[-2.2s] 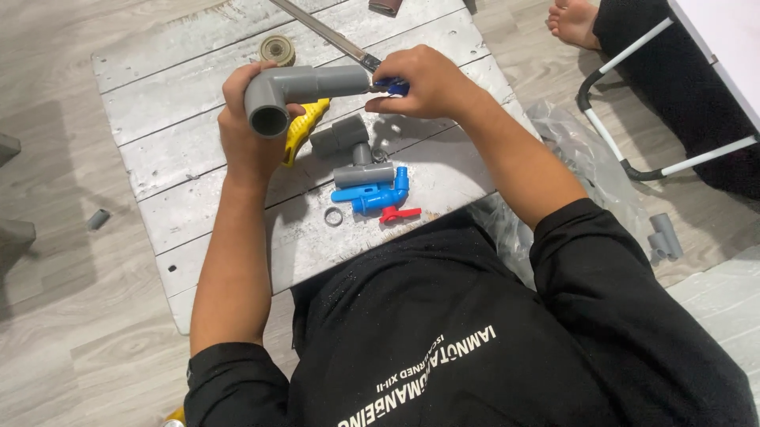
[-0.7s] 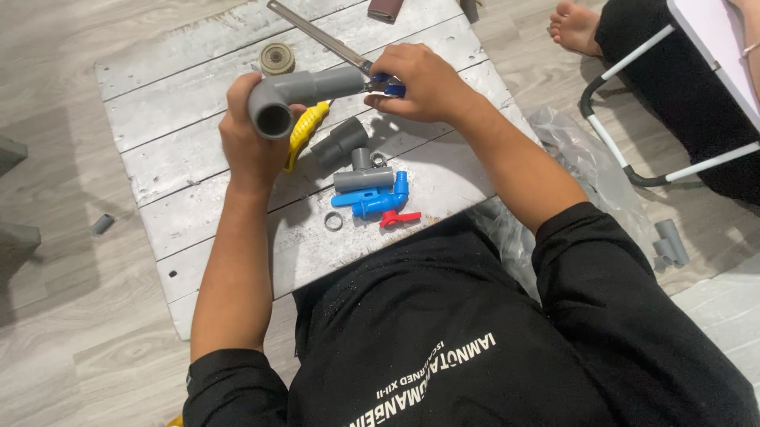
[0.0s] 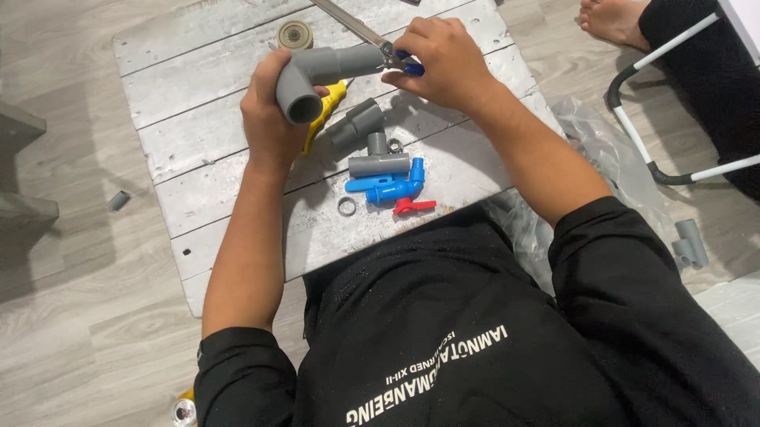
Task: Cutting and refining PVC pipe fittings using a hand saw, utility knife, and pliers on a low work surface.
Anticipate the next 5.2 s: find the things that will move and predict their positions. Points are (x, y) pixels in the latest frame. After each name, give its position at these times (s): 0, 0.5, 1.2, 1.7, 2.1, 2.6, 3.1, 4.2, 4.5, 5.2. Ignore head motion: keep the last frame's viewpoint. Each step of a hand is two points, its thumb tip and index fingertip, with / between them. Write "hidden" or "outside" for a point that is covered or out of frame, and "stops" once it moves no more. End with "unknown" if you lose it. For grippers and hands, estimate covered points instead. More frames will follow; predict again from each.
gray PVC elbow pipe assembly: (317, 66) (317, 66) (328, 70) (331, 76) (324, 74) (313, 67) (314, 67) (316, 62) (301, 58) (307, 59)
blue-handled cutting pliers: (406, 63) (409, 69) (406, 67) (410, 63) (408, 70) (408, 72) (406, 68) (415, 54) (426, 38) (413, 45)
left hand: (327, 85)/(285, 53) (329, 84)/(283, 50) (332, 90)/(310, 57) (335, 91)/(297, 53) (332, 83)/(290, 54) (318, 75)/(279, 52) (322, 78)/(281, 56) (325, 79)/(281, 59) (312, 75)/(269, 57) (314, 76)/(268, 57)
right hand: (387, 79)/(400, 56) (394, 75)/(413, 77) (386, 84)/(408, 70) (403, 76)/(399, 60) (400, 82)/(392, 66) (389, 81)/(389, 70) (392, 80)/(388, 67) (393, 58)/(404, 49) (403, 56)/(417, 39) (395, 53)/(390, 29)

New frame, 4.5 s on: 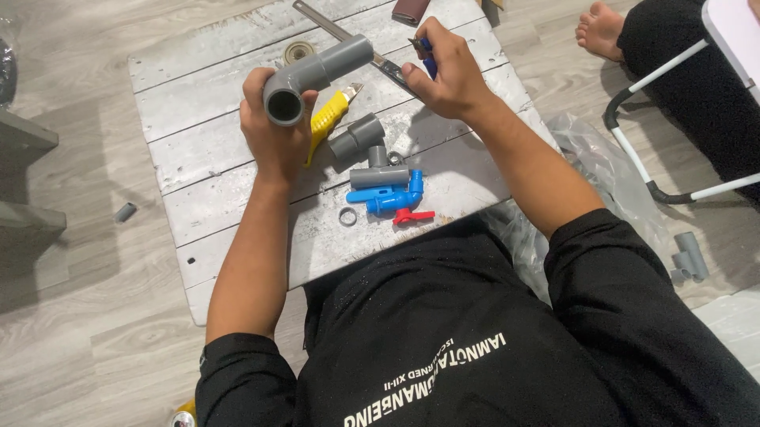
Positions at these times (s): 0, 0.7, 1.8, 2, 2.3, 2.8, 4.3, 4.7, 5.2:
gray PVC elbow pipe assembly: (309, 74) (314, 74) (321, 85) (329, 90) (322, 85) (317, 82) (325, 87) (325, 86) (333, 84)
blue-handled cutting pliers: (426, 56) (414, 62) (407, 68) (406, 74) (407, 70) (410, 70) (414, 81) (414, 80) (401, 87)
left hand: (319, 89)/(279, 72) (321, 90)/(278, 72) (330, 102)/(290, 82) (341, 110)/(304, 86) (332, 102)/(295, 82) (327, 98)/(288, 80) (334, 102)/(294, 79) (337, 103)/(292, 77) (346, 98)/(318, 79)
right hand: (405, 72)/(418, 56) (397, 69)/(393, 47) (399, 77)/(399, 57) (401, 86)/(395, 66) (399, 81)/(398, 61) (404, 83)/(400, 59) (396, 88)/(399, 81) (397, 84)/(403, 80) (395, 91)/(402, 85)

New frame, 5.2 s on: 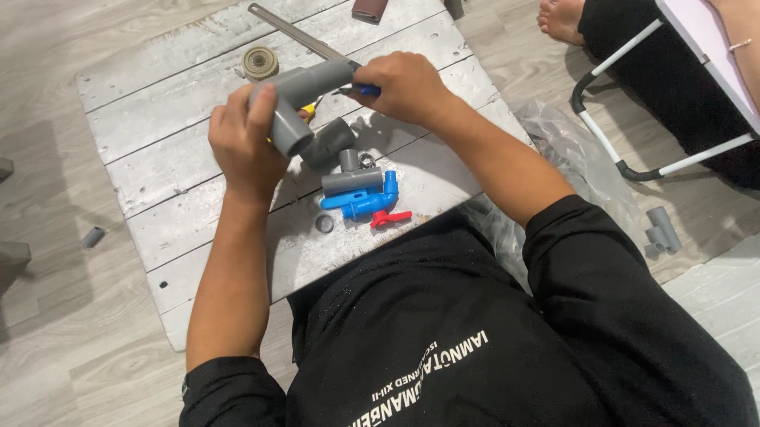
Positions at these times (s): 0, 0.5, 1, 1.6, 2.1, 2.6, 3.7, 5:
gray PVC elbow pipe assembly: (290, 89) (284, 91) (278, 85) (280, 90) (277, 88) (263, 78) (279, 84) (277, 95)
left hand: (306, 103)/(272, 86) (292, 104)/(253, 85) (285, 101)/(243, 82) (293, 102)/(250, 85) (289, 100)/(235, 78) (288, 90)/(263, 83) (285, 96)/(238, 80) (284, 97)/(275, 85)
right hand: (357, 91)/(364, 85) (359, 87)/(346, 67) (363, 83)/(350, 64) (361, 96)/(357, 79) (357, 90)/(363, 79) (355, 83)/(362, 77) (354, 87)/(358, 76) (353, 89)/(360, 86)

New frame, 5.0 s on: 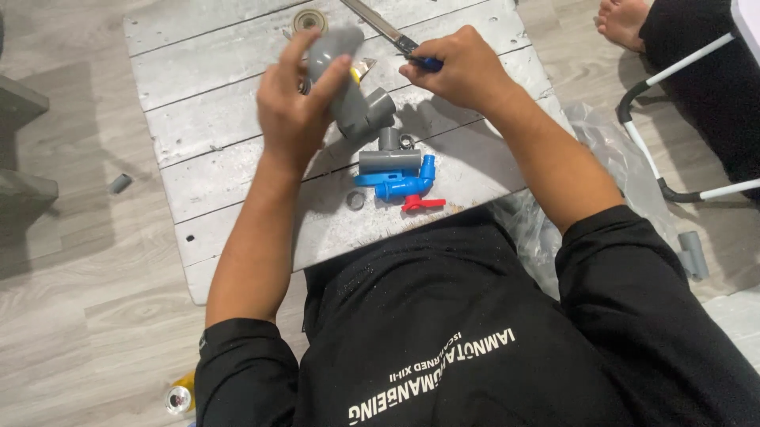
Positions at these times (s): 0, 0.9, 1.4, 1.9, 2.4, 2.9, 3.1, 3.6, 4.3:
gray PVC elbow pipe assembly: (332, 62) (327, 46) (335, 50) (333, 51) (330, 49) (338, 62) (339, 66) (333, 75) (331, 79)
blue-handled cutting pliers: (426, 63) (420, 57) (423, 62) (418, 69) (419, 62) (419, 67) (420, 70) (420, 84) (417, 87)
left hand: (338, 65)/(335, 49) (325, 56)/(282, 33) (336, 62)/(295, 39) (334, 63)/(304, 44) (328, 56)/(285, 31) (343, 66)/(302, 44) (338, 64)/(301, 43) (320, 61)/(295, 37) (315, 57)/(313, 52)
right hand: (406, 68)/(413, 66) (403, 71)/(401, 47) (401, 71)/(411, 64) (397, 80)/(408, 72) (399, 77)/(412, 57) (400, 75)/(414, 62) (405, 75)/(411, 66) (406, 88)/(416, 86) (400, 97)/(411, 90)

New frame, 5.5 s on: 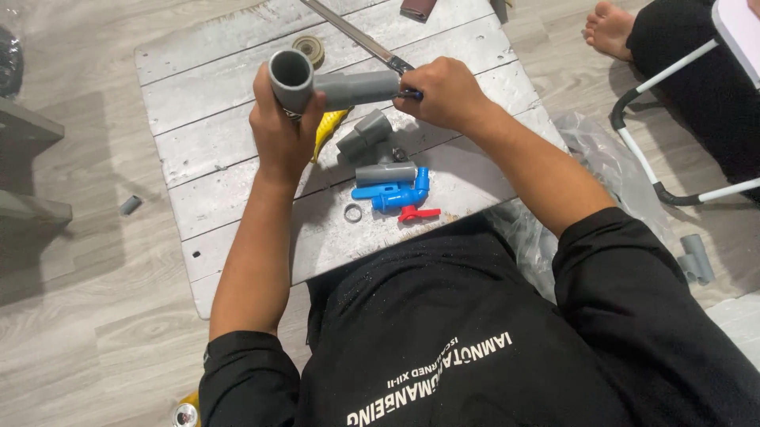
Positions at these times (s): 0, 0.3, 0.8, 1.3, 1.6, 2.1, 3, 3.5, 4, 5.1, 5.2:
blue-handled cutting pliers: (410, 94) (412, 92) (418, 75) (414, 76) (407, 76) (406, 78) (412, 74) (411, 77) (409, 80) (408, 97) (409, 96)
left hand: (323, 91)/(280, 61) (331, 94)/(288, 64) (327, 90)/(289, 72) (323, 86)/(284, 66) (331, 90)/(287, 68) stops
right hand: (401, 100)/(410, 96) (404, 96)/(413, 96) (402, 76)/(413, 80) (401, 78)/(408, 66) (395, 86)/(400, 62) (392, 86)/(391, 60) (394, 95)/(394, 65) (395, 94)/(394, 70) (392, 95)/(393, 79) (388, 102)/(392, 92) (386, 101)/(391, 93)

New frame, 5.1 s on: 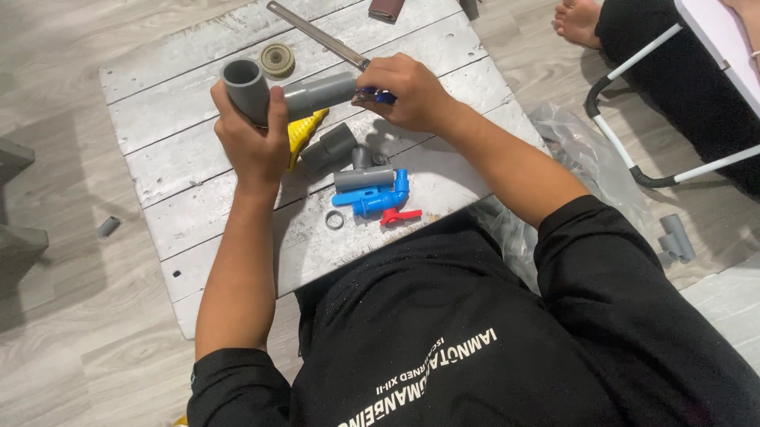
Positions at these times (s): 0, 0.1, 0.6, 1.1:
left hand: (279, 86)/(250, 76) (278, 85)/(250, 77) (292, 96)/(260, 80) (299, 94)/(266, 82)

